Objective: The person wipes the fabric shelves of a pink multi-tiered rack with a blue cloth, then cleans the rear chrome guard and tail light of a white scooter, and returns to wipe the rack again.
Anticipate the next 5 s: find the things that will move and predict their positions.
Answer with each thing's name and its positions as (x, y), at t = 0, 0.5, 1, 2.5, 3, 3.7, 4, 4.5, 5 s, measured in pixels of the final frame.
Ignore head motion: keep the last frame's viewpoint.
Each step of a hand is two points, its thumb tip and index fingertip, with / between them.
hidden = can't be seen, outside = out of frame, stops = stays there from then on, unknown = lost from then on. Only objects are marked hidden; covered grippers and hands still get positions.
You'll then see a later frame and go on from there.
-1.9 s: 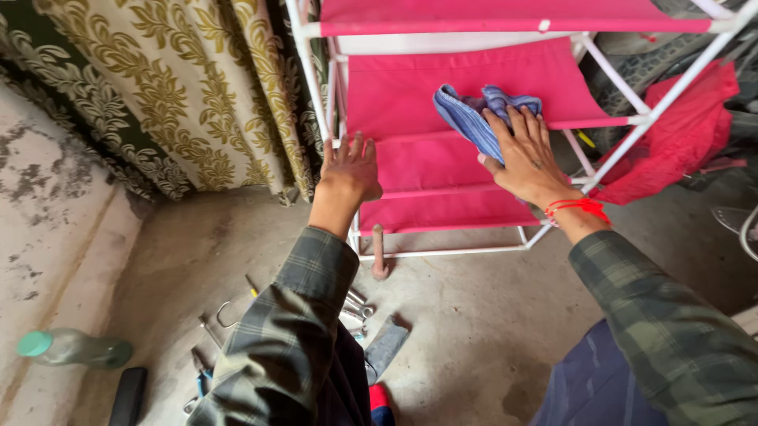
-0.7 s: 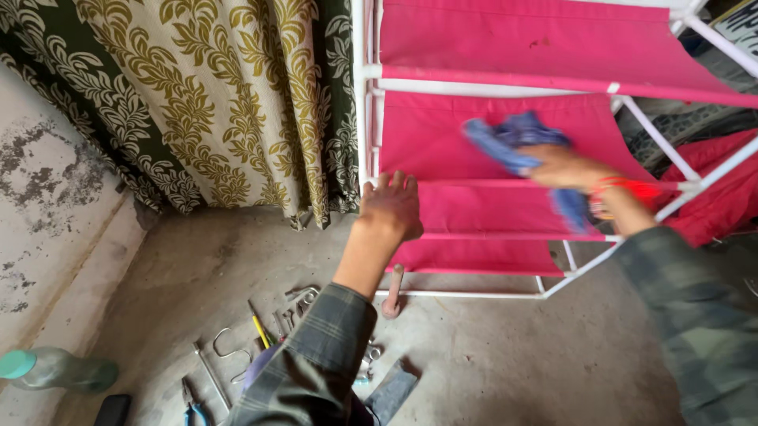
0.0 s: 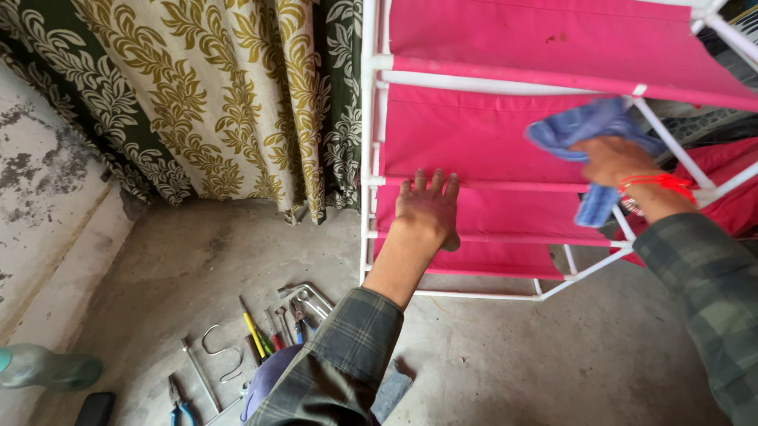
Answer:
blue striped cloth: (586, 133) (413, 132) (576, 154) (520, 160) (567, 152) (572, 158) (546, 161) (525, 177) (650, 163)
left hand: (447, 241)/(453, 173) (447, 251)/(447, 176) (443, 250)/(446, 180) (435, 256)/(442, 168) (445, 257)/(448, 170) (447, 249)/(450, 169) (445, 246)/(446, 171) (438, 229)/(436, 169) (435, 220)/(435, 170)
right hand: (591, 170)/(572, 145) (449, 169)/(416, 154) (578, 191)/(562, 169) (554, 197)/(528, 176) (583, 187)/(554, 163) (601, 195)/(576, 171) (565, 199)/(539, 170) (578, 225)/(539, 189) (659, 205)/(663, 180)

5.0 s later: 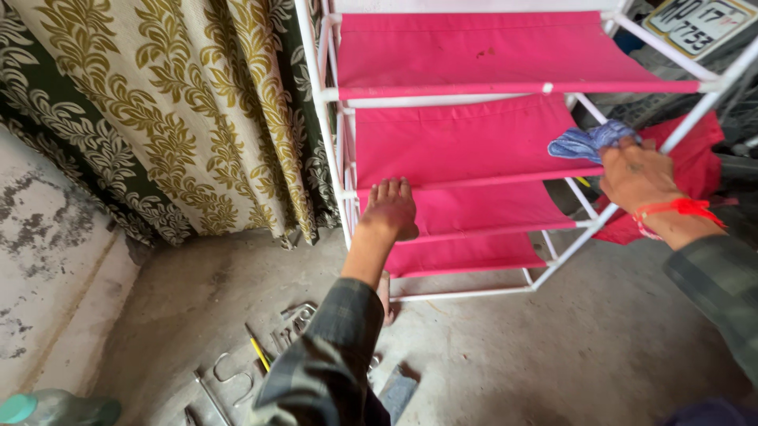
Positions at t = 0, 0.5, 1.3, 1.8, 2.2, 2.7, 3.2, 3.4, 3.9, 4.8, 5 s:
blue striped cloth: (592, 142) (562, 121) (388, 118) (351, 147) (361, 159) (562, 146) (438, 159) (476, 159) (511, 159) (531, 156) (444, 166)
left hand: (408, 222)/(401, 177) (413, 224)/(401, 179) (416, 235)/(399, 179) (421, 235)/(401, 179) (424, 244)/(410, 181) (412, 231)/(413, 180) (413, 234)/(406, 176) (412, 237)/(407, 177) (413, 240)/(408, 174) stops
right hand: (607, 178)/(607, 156) (545, 138)/(550, 128) (362, 139)/(353, 126) (364, 174)/(346, 176) (396, 177)/(365, 183) (595, 180)/(566, 156) (483, 198)/(439, 176) (536, 197)/(492, 170) (546, 207)/(505, 174) (552, 196)/(518, 163) (478, 210)/(437, 183)

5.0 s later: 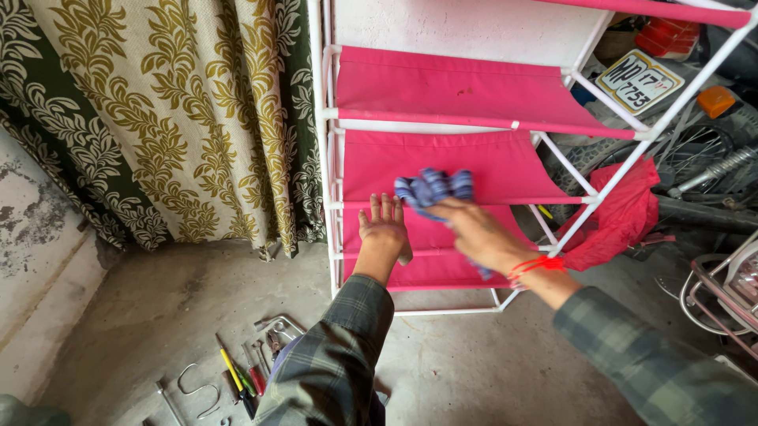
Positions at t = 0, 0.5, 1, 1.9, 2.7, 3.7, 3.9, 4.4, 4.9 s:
blue striped cloth: (434, 191) (510, 186) (442, 190) (464, 192) (451, 225) (442, 242) (465, 240) (485, 233) (429, 229)
left hand: (401, 261)/(395, 196) (401, 262)/(398, 197) (402, 262)/(397, 195) (398, 258)/(398, 194) (399, 271)/(399, 229) (390, 287)/(399, 261) (396, 286)/(401, 240) (414, 273)/(402, 224) (409, 273)/(399, 225)
right hand: (463, 233)/(427, 206) (552, 223)/(521, 194) (470, 241)/(432, 213) (492, 240)/(459, 208) (491, 280)/(459, 245) (458, 290)/(449, 258) (492, 261)/(478, 240) (504, 259)/(490, 228) (432, 253)/(414, 226)

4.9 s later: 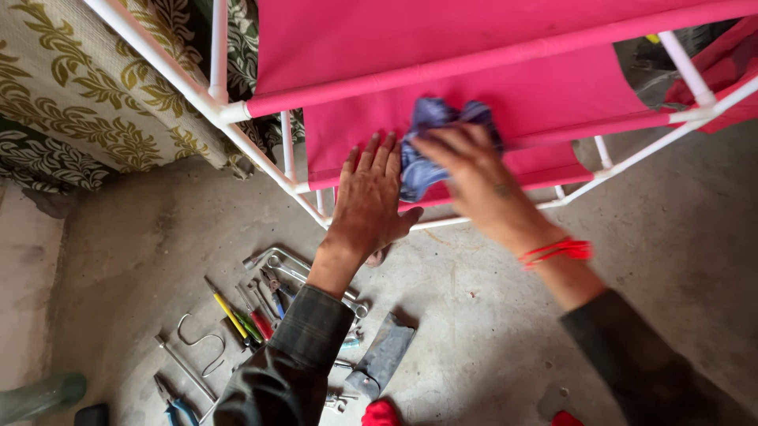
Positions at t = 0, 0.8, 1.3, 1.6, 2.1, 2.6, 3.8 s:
blue striped cloth: (441, 142) (507, 133) (438, 160) (520, 144) (386, 151) (499, 114) (454, 124)
left hand: (419, 213)/(394, 139) (392, 222)/(366, 150) (399, 229)/(368, 158) (398, 233)/(370, 159) (400, 235)/(363, 169) (396, 233)/(369, 157) (396, 234)/(370, 159)
right hand: (451, 179)/(414, 142) (543, 168)/(508, 110) (498, 173)/(447, 141) (570, 170)/(535, 113) (433, 158)/(402, 114) (519, 123)/(511, 84) (438, 108)/(436, 109)

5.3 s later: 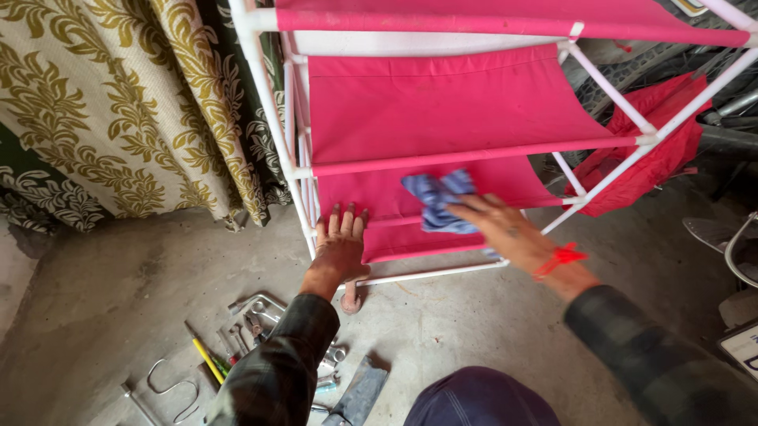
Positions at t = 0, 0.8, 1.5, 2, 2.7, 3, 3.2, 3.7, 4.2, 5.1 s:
blue striped cloth: (441, 199) (413, 200) (415, 200) (417, 201) (419, 206) (418, 205) (416, 204) (416, 206) (349, 222) (403, 196)
left hand: (368, 272)/(362, 208) (374, 270)/(363, 207) (359, 271)/(350, 259) (363, 269)/(353, 264) (363, 270)/(351, 265) (355, 277)/(355, 257) (354, 267)/(354, 245) (350, 244)/(345, 241) (339, 262)/(330, 227) (354, 258)/(331, 212)
right hand: (489, 226)/(449, 203) (442, 236)/(407, 208) (442, 229)/(408, 204) (446, 231)/(408, 207) (442, 233)/(408, 210) (443, 233)/(408, 210) (443, 234)/(408, 211) (440, 234)/(407, 209) (372, 224)/(343, 199) (402, 179)/(395, 169)

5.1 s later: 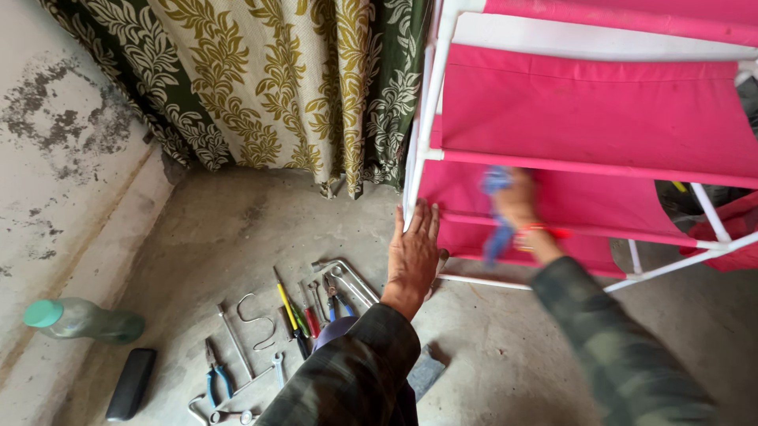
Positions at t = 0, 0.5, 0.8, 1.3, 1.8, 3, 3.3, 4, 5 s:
blue striped cloth: (499, 201) (550, 211) (545, 217) (540, 273) (565, 295) (552, 261) (544, 269) (657, 237) (522, 222)
left hand: (449, 253)/(436, 204) (452, 255)/(438, 206) (452, 255)/(445, 209) (452, 253)/(459, 215) (451, 255)/(462, 225) (495, 277)/(499, 237) (496, 284)/(501, 237) (490, 283)/(498, 223) (488, 284)/(504, 227)
right hand: (501, 184)/(496, 173) (591, 153)/(599, 141) (573, 234)/(540, 204) (577, 300)/(576, 267) (597, 308)/(593, 274) (574, 277)/(584, 254) (571, 288)/(576, 267) (674, 259)/(689, 225) (538, 242)/(529, 208)

